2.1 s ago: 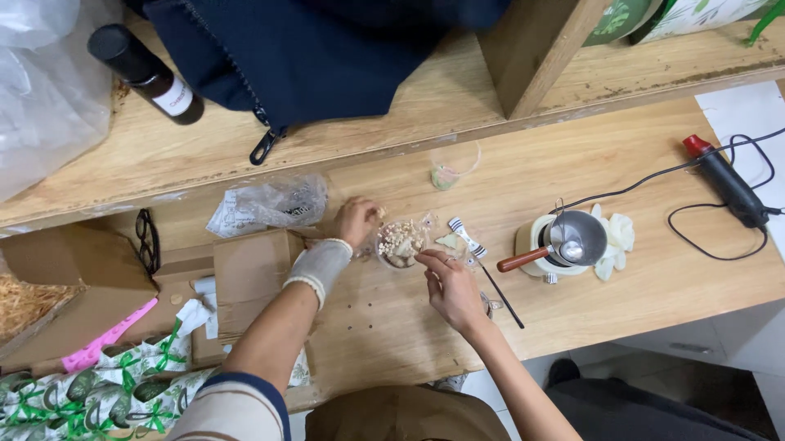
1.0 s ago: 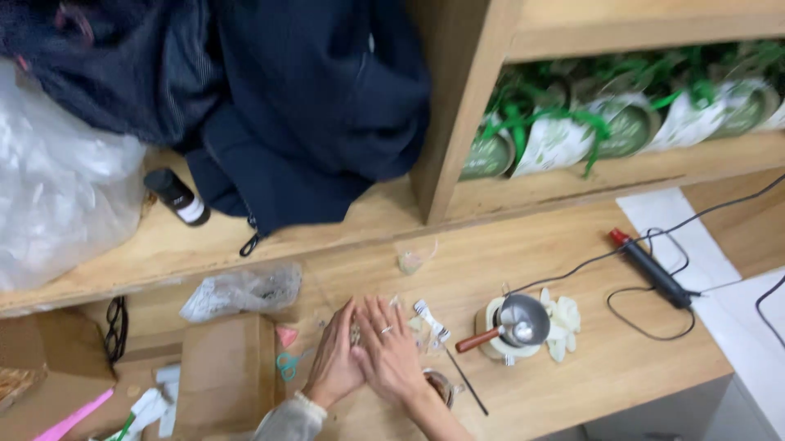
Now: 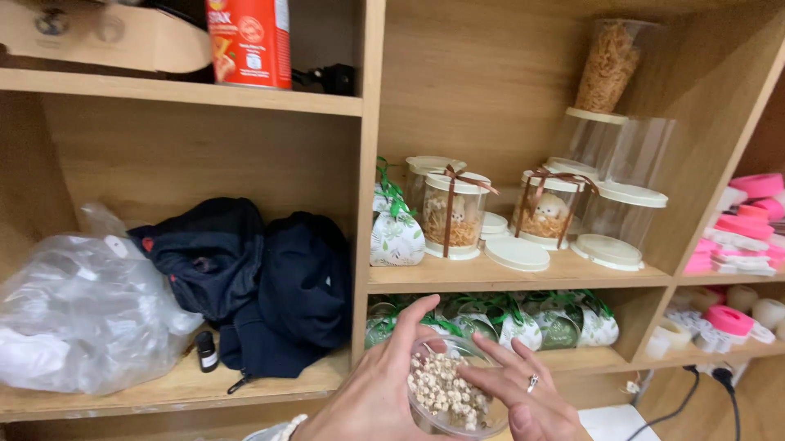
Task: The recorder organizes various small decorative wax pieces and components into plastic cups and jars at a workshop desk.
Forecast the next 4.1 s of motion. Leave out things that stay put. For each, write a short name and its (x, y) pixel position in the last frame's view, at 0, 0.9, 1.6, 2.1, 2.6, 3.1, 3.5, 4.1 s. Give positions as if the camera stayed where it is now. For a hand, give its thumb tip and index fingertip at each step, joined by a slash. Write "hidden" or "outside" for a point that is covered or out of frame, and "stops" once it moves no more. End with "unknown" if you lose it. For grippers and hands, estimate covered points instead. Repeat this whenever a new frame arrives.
clear cup of beige wax bits: (451, 388) (605, 267) (566, 207) hidden hidden hidden hidden hidden
left hand: outside/(429, 296) (540, 326)/(472, 201) (465, 340)/(458, 307) outside outside outside/(415, 427) outside/(431, 437) outside
right hand: (521, 398)/(472, 364) (570, 288)/(633, 233) (555, 249)/(597, 227) outside outside outside outside outside

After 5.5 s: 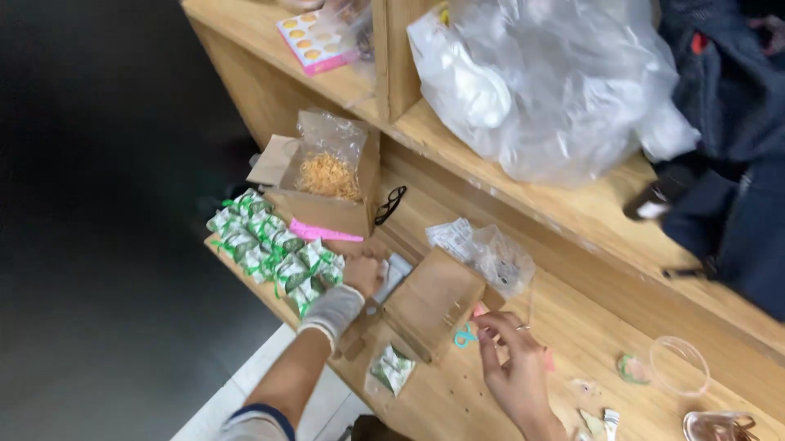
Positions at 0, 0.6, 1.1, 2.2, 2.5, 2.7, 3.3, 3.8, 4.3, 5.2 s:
white tissue: hidden (594, 397) outside outside outside outside outside outside outside outside
left hand: (376, 275)/(372, 271) (593, 414)/(576, 395) outside outside outside outside outside outside outside outside
right hand: (485, 334)/(479, 320) (598, 411)/(599, 395) outside outside outside outside outside outside outside outside

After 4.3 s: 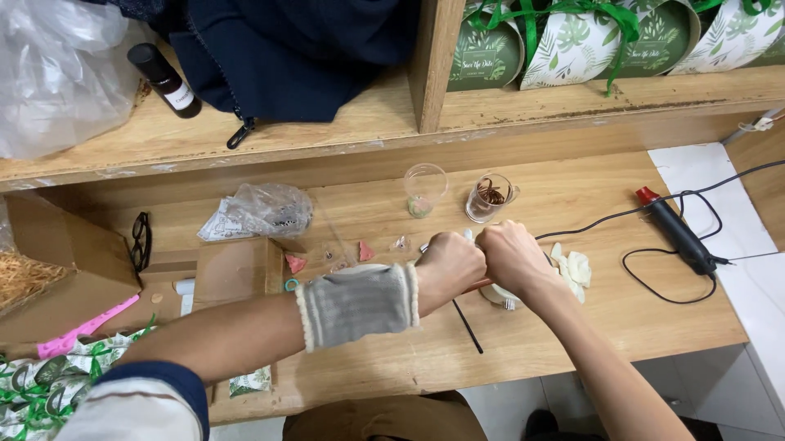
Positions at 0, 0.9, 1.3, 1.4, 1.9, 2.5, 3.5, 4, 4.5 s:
white tissue: (469, 235) (485, 243) (476, 246) (475, 247) (473, 239) (479, 253) (569, 316) (487, 313) (538, 326)
small metal spoon: (488, 245) (482, 242) (471, 248) (470, 251) (465, 248) (469, 259) (474, 236) stops
left hand: (459, 269)/(455, 270) (455, 260)/(445, 274) (443, 271)/(434, 292) (439, 273)/(434, 287) (436, 270)/(440, 267) (440, 267)/(435, 273) (457, 257)/(447, 242) (480, 281)/(472, 300) (485, 284)/(472, 296)
right hand: (485, 256)/(490, 253) (483, 252)/(481, 260) (471, 259)/(471, 255) (471, 257)/(475, 257) (478, 252)/(480, 249) (483, 259)/(486, 255) (581, 320)/(580, 311) (493, 306)/(486, 313) (535, 322)/(546, 319)

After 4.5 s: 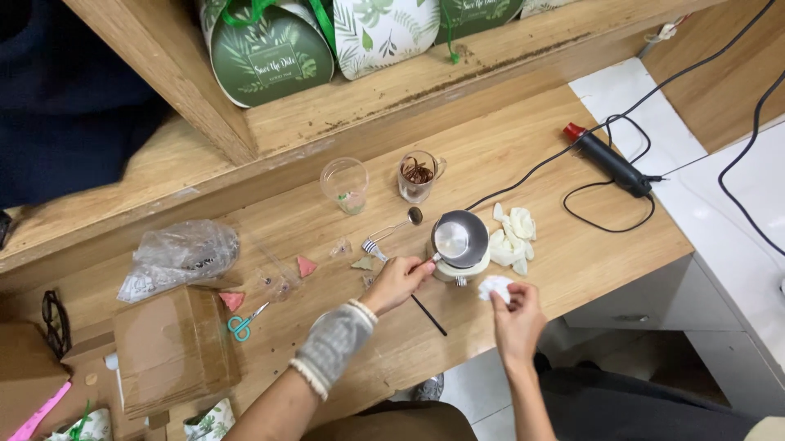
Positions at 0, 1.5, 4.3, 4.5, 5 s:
white tissue: (494, 289) (497, 306) hidden outside outside
small pan with wooden handle: (459, 239) (552, 321) hidden hidden hidden
left hand: (433, 261)/(426, 276) (448, 316)/(430, 333) outside outside outside
right hand: (491, 286)/(501, 279) (523, 314)/(526, 311) outside unknown

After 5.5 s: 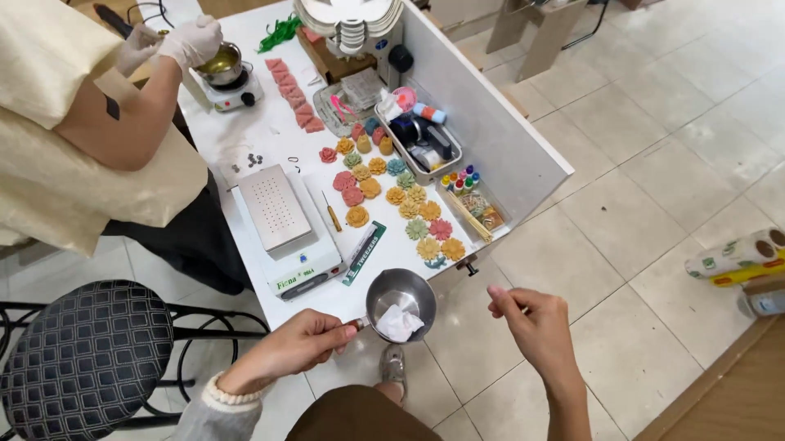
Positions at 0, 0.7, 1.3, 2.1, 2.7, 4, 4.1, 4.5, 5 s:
white tissue: (399, 323) (273, 346) outside hidden hidden outside outside outside outside
small pan with wooden handle: (400, 306) (262, 344) outside hidden hidden outside outside outside outside
green and white tweezers package: (363, 254) (362, 270) outside outside outside outside outside outside outside
left hand: (351, 332)/(334, 358) (263, 408)/(281, 437) outside outside outside outside outside outside outside
right hand: (492, 291)/(492, 304) (379, 251)/(365, 244) outside outside outside outside outside outside outside

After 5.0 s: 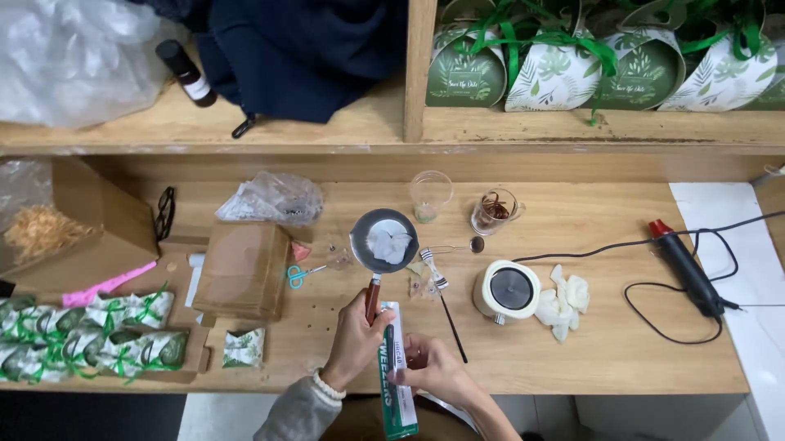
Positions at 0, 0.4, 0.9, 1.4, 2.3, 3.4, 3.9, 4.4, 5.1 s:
white tissue: (389, 245) (379, 225) (371, 199) (422, 279) (465, 304) hidden (458, 291) (453, 286) (445, 306)
small pan with wooden handle: (384, 240) (373, 221) (369, 189) (429, 276) (465, 324) (457, 317) (453, 280) (453, 299) (457, 294)
green and white tweezers package: (395, 370) (380, 337) (394, 254) (383, 244) stops
black tweezers: (391, 355) (422, 324) (464, 362) (488, 312) (489, 309) hidden (480, 307) (479, 280) (456, 332)
left hand: (392, 312)/(378, 314) (378, 285)/(364, 289) (375, 231)/(368, 233) (394, 303)/(376, 313) (427, 347)/(412, 343) (422, 338)/(406, 335) (411, 313)/(390, 312) (413, 331)/(394, 328) (421, 322)/(402, 319)
right hand: (391, 384)/(392, 366) (415, 328)/(432, 289) (468, 347)/(463, 342) (506, 319)/(514, 317) (500, 342)/(497, 311) (489, 323)/(487, 306) (491, 334)/(489, 328) (489, 307)/(489, 301) (475, 336)/(473, 323)

